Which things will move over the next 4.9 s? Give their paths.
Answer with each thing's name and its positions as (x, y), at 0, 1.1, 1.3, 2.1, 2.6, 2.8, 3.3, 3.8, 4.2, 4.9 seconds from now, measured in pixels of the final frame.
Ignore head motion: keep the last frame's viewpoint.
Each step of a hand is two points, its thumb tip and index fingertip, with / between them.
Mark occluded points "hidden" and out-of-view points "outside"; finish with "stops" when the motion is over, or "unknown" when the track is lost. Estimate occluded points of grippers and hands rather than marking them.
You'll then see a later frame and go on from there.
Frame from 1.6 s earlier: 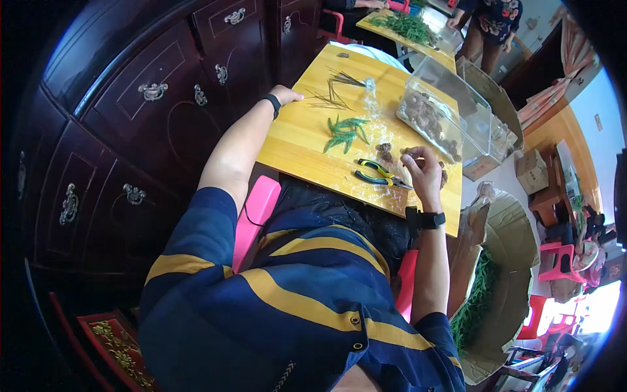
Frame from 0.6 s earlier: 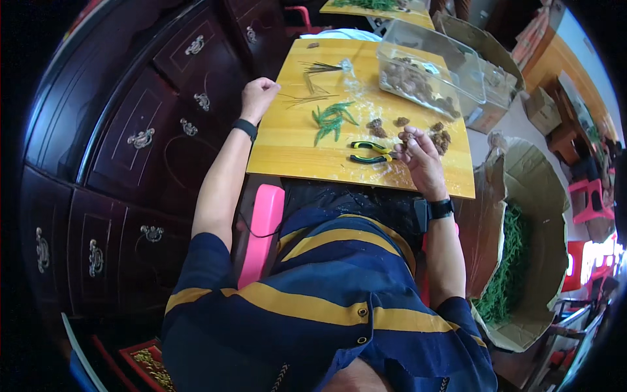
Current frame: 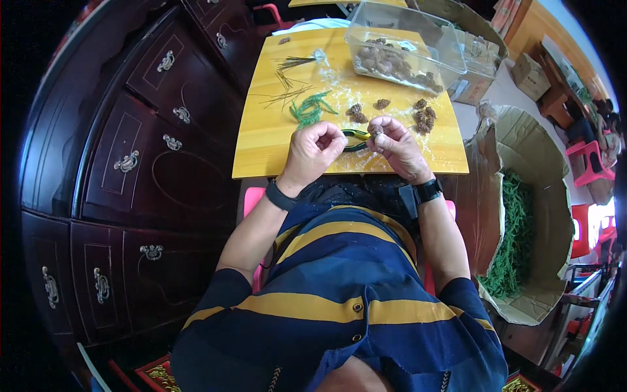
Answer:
small brown pine cone: (376, 130) (370, 139) (366, 141) (362, 146) (365, 146) (363, 147) (360, 157) (356, 161) (360, 164) hidden
left hand: (344, 140)/(341, 142) (346, 146)/(342, 149) (347, 146)/(345, 147) (347, 145)/(344, 148) (351, 145)/(347, 148) (347, 143)/(345, 144) (347, 144)/(345, 139) (352, 152)/(360, 140) (351, 154)/(361, 149) (345, 146)/(348, 145)
right hand: (381, 137)/(374, 123) (378, 130)/(367, 126) (372, 135)/(361, 131) (367, 142)/(359, 136) (372, 138)/(362, 135) (372, 140)/(362, 138) (365, 148)/(352, 149) (364, 150)/(351, 155) (365, 152)/(353, 160) (347, 160)/(344, 154)

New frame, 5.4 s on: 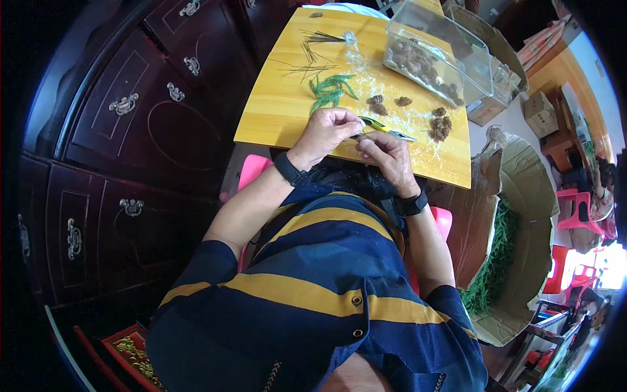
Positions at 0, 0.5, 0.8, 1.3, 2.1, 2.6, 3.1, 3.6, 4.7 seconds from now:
yellow and black needle-nose pliers: (383, 128) (383, 128) (383, 128) (385, 132) (369, 109) (386, 129) (394, 134) (393, 136) (387, 135)
thin wire piece: (364, 133) (369, 135) hidden hidden (422, 124) (420, 123) (419, 123) (419, 122) (416, 130)
left hand: (360, 126)/(364, 126) (362, 133)/(362, 133) (362, 133)/(364, 132) (366, 133)/(375, 112) (334, 112)/(351, 123) (360, 152)/(361, 143) (360, 150)/(367, 128) (362, 152)/(366, 132) (346, 142)/(367, 119)
right hand: (365, 143)/(359, 144) (366, 140)/(362, 142) (369, 139)/(364, 141) (392, 133)/(387, 131) (431, 129)/(414, 140) unknown

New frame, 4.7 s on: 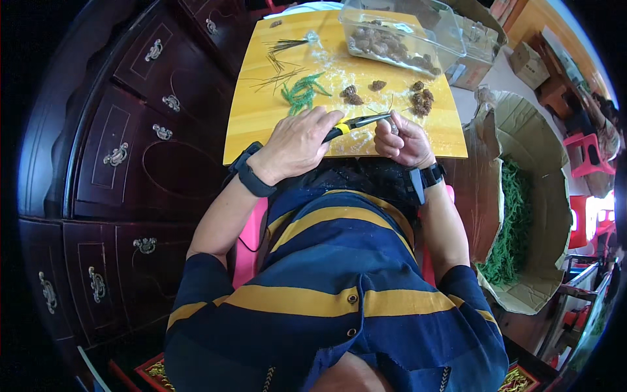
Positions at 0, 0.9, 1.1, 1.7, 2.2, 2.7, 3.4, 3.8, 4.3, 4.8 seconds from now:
small brown pine cone: (394, 127) (371, 115) (370, 115) (374, 112) (371, 111) (385, 105) (409, 109) stops
thin wire piece: (391, 111) (370, 104) (369, 104) hidden hidden hidden hidden hidden hidden hidden
left hand: (325, 141)/(339, 114) (328, 143)/(328, 129) (326, 144)/(326, 129) (333, 143)/(332, 129) (329, 145)/(330, 129) (334, 149)/(334, 132) (344, 147)/(335, 131) (355, 135)/(348, 116) (257, 87)/(252, 85) (250, 76)/(250, 83)
right hand: (397, 110)/(388, 131) (373, 111)/(369, 109) (379, 111)/(367, 111) (373, 113)/(371, 107) (370, 117)/(369, 109) (386, 107)/(382, 103) (445, 99)/(449, 102) (429, 102)/(437, 105) (391, 78)/(387, 68) (384, 91)/(376, 81)

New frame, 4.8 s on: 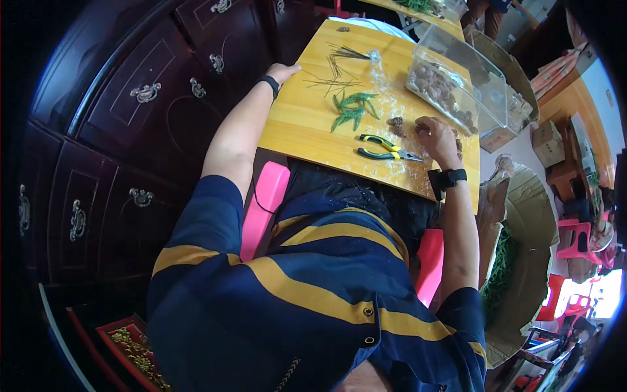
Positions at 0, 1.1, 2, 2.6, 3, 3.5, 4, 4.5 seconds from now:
small brown pine cone: (422, 127) (419, 152) (405, 158) (402, 158) (398, 158) (395, 159) stops
left hand: (300, 68)/(296, 75) (322, 84)/(326, 84) (384, 155)/(381, 154) (383, 157)/(379, 158) (376, 150)/(374, 156) (380, 150)/(378, 154) (380, 157)/(376, 161) (380, 155)/(375, 159)
right hand: (423, 132)/(419, 120) (417, 159)/(420, 145) (397, 166)/(401, 150) (392, 164)/(397, 149) (388, 164)/(393, 148) (400, 159)/(396, 144) (399, 160)/(393, 147) (403, 158)/(391, 147)

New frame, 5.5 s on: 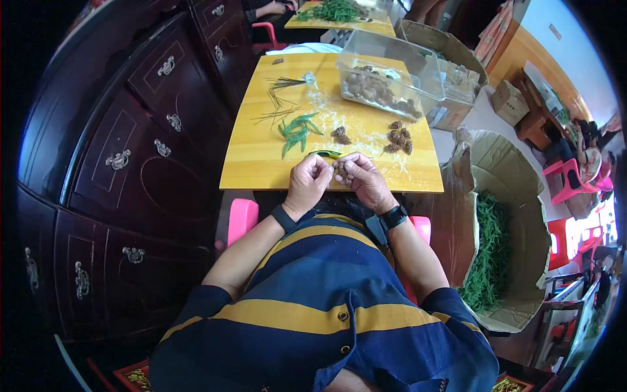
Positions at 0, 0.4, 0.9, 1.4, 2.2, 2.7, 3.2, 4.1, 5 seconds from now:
left hand: (331, 170)/(326, 173) (331, 168)/(328, 172) (331, 169)/(328, 172) (331, 170)/(328, 172) (328, 164)/(326, 163) (327, 159)/(325, 155) (330, 155)/(329, 151) (338, 171)/(343, 168) (335, 163)/(335, 164)
right hand: (349, 162)/(343, 162) (350, 161)/(344, 162) (350, 161)/(343, 161) (350, 161)/(343, 161) (352, 159)/(344, 158) (349, 165)/(340, 164) (347, 166)/(338, 165) (346, 165)/(336, 152) (337, 170)/(336, 170)

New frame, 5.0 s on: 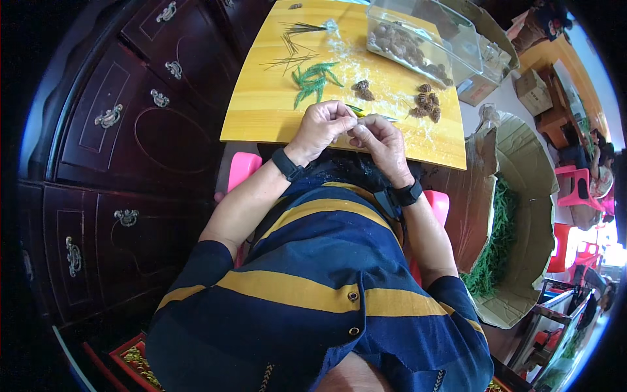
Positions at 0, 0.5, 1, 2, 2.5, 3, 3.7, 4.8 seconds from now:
thin wire piece: (359, 121) (359, 122) (357, 121) (359, 115) (356, 115) (363, 115) (372, 115) (409, 105)
left hand: (355, 120)/(355, 121) (354, 119)/(354, 120) (355, 119)/(354, 120) (352, 102)/(348, 106) (347, 105)/(350, 107) (353, 112)/(355, 113) (360, 118)/(361, 119) (343, 127)/(333, 120)
right hand: (357, 128)/(355, 128) (356, 128)/(360, 134) (355, 129)/(355, 130) (362, 127)/(363, 127) (362, 126)/(358, 126) (368, 124)/(359, 124) (368, 122)/(360, 124) (419, 112)/(400, 113)

